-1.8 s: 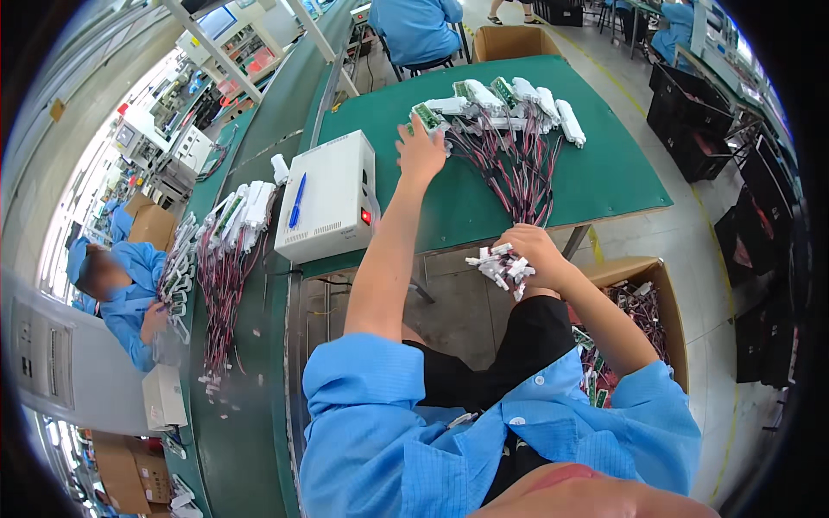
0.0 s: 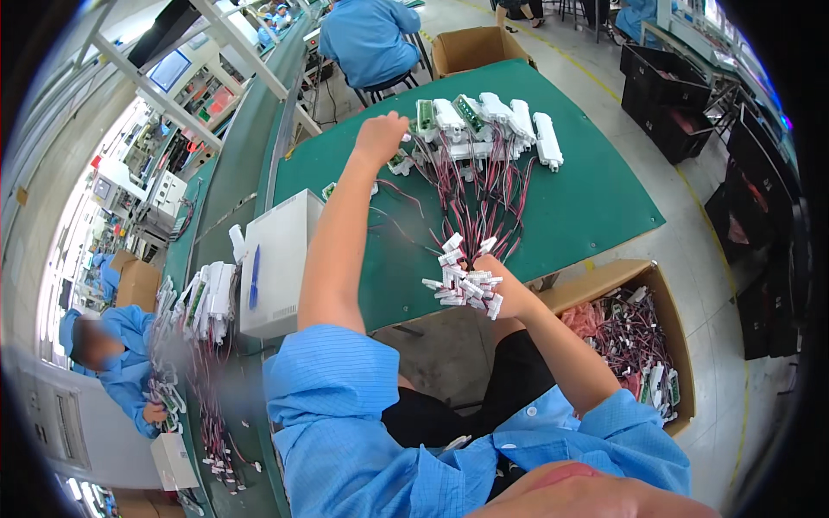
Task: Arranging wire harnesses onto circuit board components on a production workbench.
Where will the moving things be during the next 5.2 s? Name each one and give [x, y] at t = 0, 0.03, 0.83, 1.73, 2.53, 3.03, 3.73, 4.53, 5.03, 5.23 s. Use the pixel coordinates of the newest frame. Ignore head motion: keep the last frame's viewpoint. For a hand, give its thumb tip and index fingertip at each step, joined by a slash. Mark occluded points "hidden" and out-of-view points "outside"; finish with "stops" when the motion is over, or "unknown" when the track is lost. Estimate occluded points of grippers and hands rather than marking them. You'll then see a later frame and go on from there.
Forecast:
left hand: [392, 139]/[399, 128] [385, 137]/[391, 130] [425, 119]/[423, 108] [423, 144]/[431, 135] [465, 109]/[451, 96] [417, 142]/[405, 133] [481, 112]/[480, 109] [425, 92]/[401, 93] [455, 113]/[442, 99] [452, 122]/[444, 108]
right hand: [455, 304]/[463, 294] [454, 304]/[461, 294] [449, 301]/[464, 290] [450, 297]/[447, 281] [441, 294]/[435, 277] [444, 296]/[442, 271] stops

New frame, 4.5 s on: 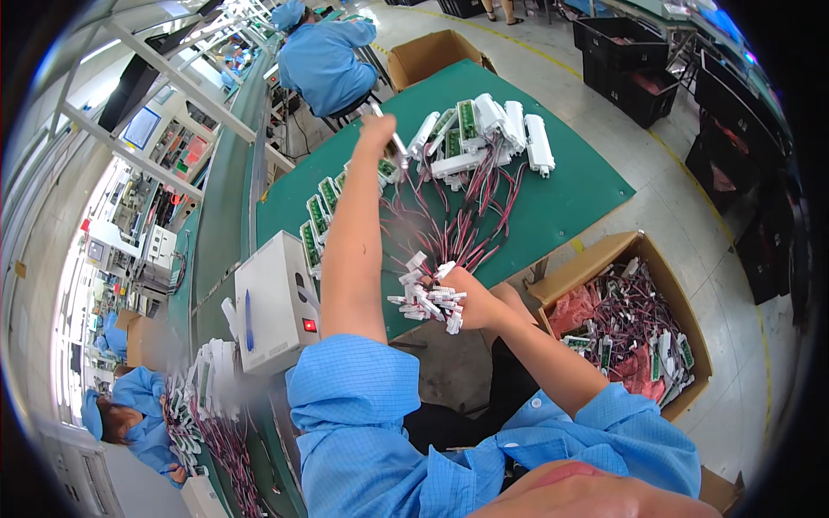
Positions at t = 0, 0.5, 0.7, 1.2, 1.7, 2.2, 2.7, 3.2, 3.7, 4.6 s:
left hand: [390, 119]/[368, 123] [422, 132]/[407, 121] [421, 141]/[411, 129] [413, 129]/[407, 124] [400, 146]/[374, 142] [431, 147]/[399, 131] [396, 149]/[386, 146] [425, 149]/[399, 146] [414, 151]/[399, 142] [446, 138]/[447, 115]
right hand: [428, 316]/[432, 300] [431, 317]/[427, 299] [432, 315]/[431, 295] [426, 316]/[426, 298] [428, 317]/[429, 298] [436, 314]/[431, 292] [427, 323]/[409, 295] [432, 312]/[421, 291] [424, 308]/[420, 294] [427, 310]/[427, 289]

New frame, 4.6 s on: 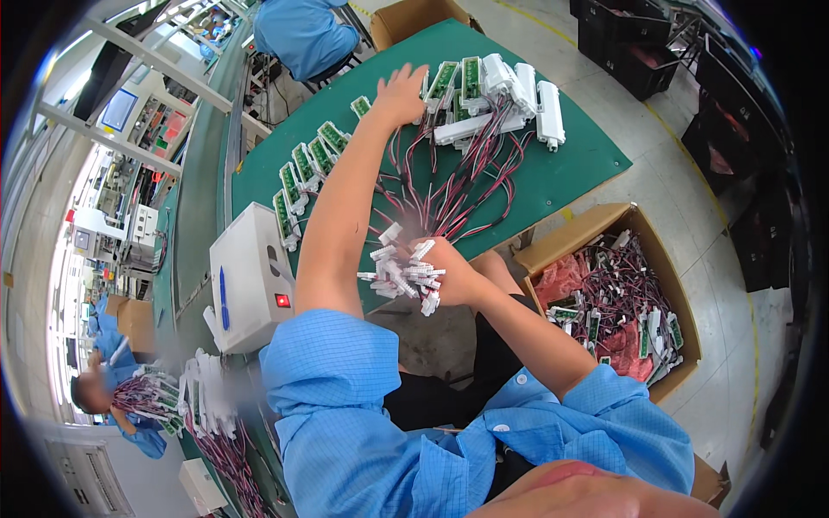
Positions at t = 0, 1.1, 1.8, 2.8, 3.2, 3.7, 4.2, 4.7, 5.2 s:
bundle of red-black wire harnesses with white circuit board modules: [438, 166] [426, 169] [438, 168] [437, 171] [430, 169] [420, 173] [439, 170] [410, 179] [400, 192]
left hand: [422, 101]/[423, 76] [384, 160]/[380, 136] [417, 107]/[433, 82] [439, 120]/[445, 103] [364, 173]/[361, 175] [382, 180]/[379, 175] [480, 84]/[498, 83] [310, 169]/[314, 148] [353, 256]/[334, 240]
right hand: [403, 291]/[402, 268] [404, 281]/[404, 267] [403, 294]/[402, 274] [402, 289]/[407, 271] [407, 280]/[406, 266] [404, 274]/[400, 264] [397, 301]/[398, 280] [410, 278]/[398, 266] [407, 269]/[407, 260]

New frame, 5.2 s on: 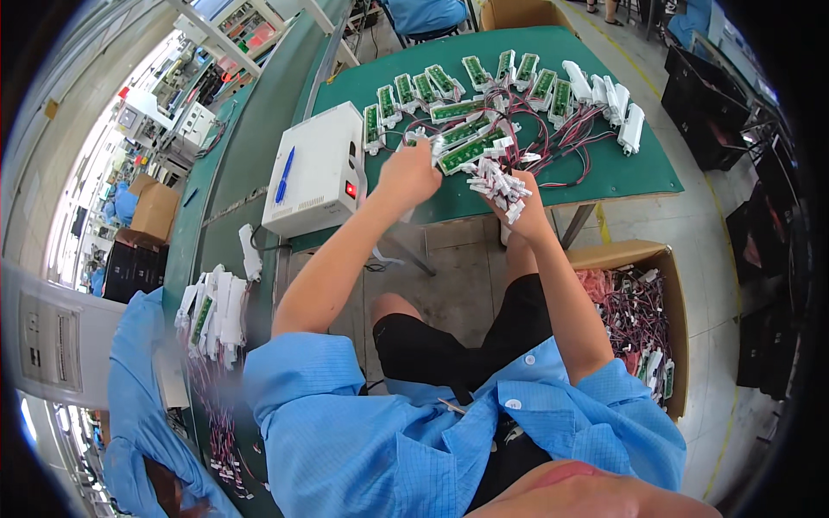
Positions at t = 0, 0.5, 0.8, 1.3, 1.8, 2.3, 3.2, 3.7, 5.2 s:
bundle of red-black wire harnesses with white circuit board modules: [503, 129] [502, 133] [499, 134] [526, 128] [538, 137] [544, 134] [544, 141] [539, 154] [545, 150]
left hand: [433, 174]/[422, 154] [427, 199]/[413, 181] [438, 185]/[424, 176] [507, 104]/[510, 92] [564, 86]/[589, 88] [602, 94]/[583, 90] [627, 120]/[623, 93] [650, 167]/[643, 149] [624, 138]/[613, 118]
right hand: [484, 196]/[486, 189] [482, 193]/[485, 187] [481, 193]/[483, 188] [481, 206]/[486, 197] [464, 223]/[463, 197] [470, 219]/[473, 195] [464, 209]/[471, 197] [463, 213]/[456, 181] [467, 210]/[476, 196]

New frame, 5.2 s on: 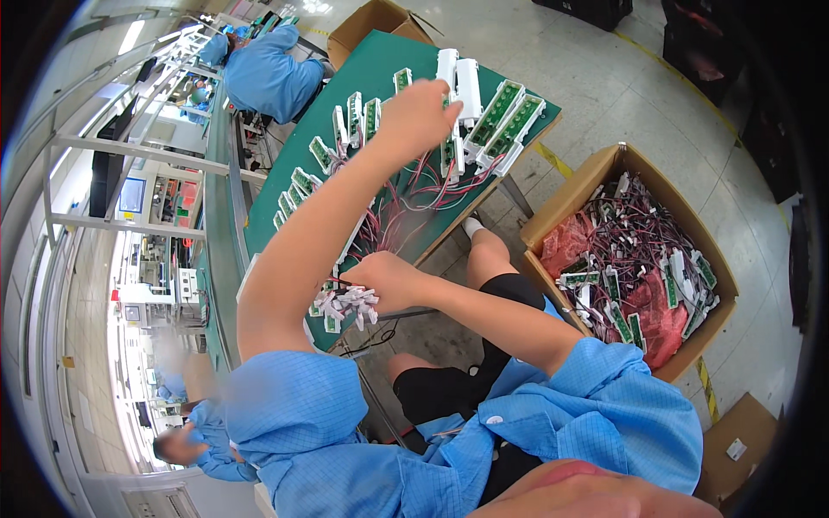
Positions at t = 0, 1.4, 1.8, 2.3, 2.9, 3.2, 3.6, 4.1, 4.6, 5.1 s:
bundle of red-black wire harnesses with white circuit board modules: [395, 197] [377, 201] [375, 201] [387, 176] [389, 185] [395, 183] [397, 184] stops
left hand: [463, 111]/[444, 97] [310, 110]/[306, 107] [326, 105]/[321, 100] [389, 83]/[387, 77] [396, 101]/[376, 99] [412, 91]/[391, 96] [449, 54]/[423, 59] [440, 85]/[421, 74] [478, 87]/[463, 71] [534, 97]/[512, 59]

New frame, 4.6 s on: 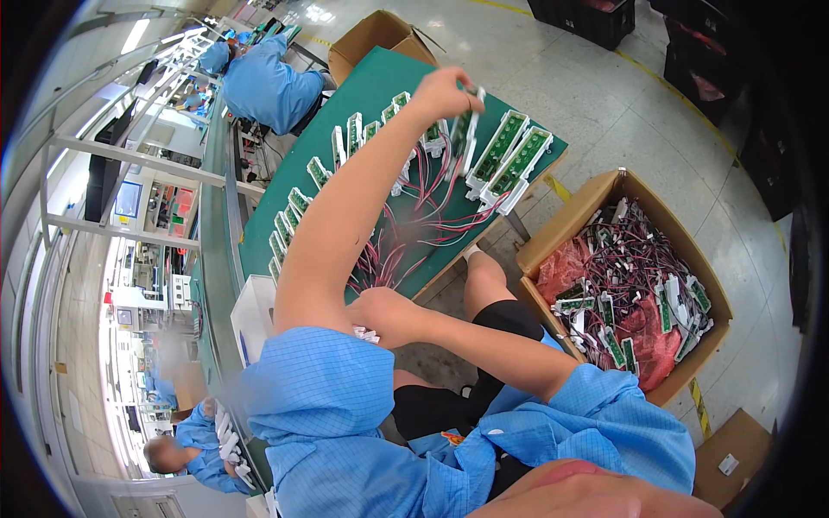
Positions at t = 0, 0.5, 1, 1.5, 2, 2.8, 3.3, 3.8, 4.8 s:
bundle of red-black wire harnesses with white circuit board modules: [399, 212] [404, 211] [393, 211] [385, 244] [350, 255] [352, 235] [358, 232] [364, 227] [337, 260]
left hand: [485, 112]/[470, 94] [543, 129]/[523, 86] [529, 162]/[514, 116] [388, 216]/[374, 164] [308, 375]/[302, 369] [357, 157]/[359, 144] [358, 163]/[354, 147] [364, 150]/[359, 151] [382, 423]/[374, 422]
right hand: [359, 344]/[350, 325] [365, 342]/[354, 325] [361, 334]/[359, 319] [364, 315]/[343, 304] [374, 307]/[360, 304] [382, 338]/[360, 320] [373, 341]/[357, 323] [377, 343]/[360, 323] [369, 294]/[360, 289]

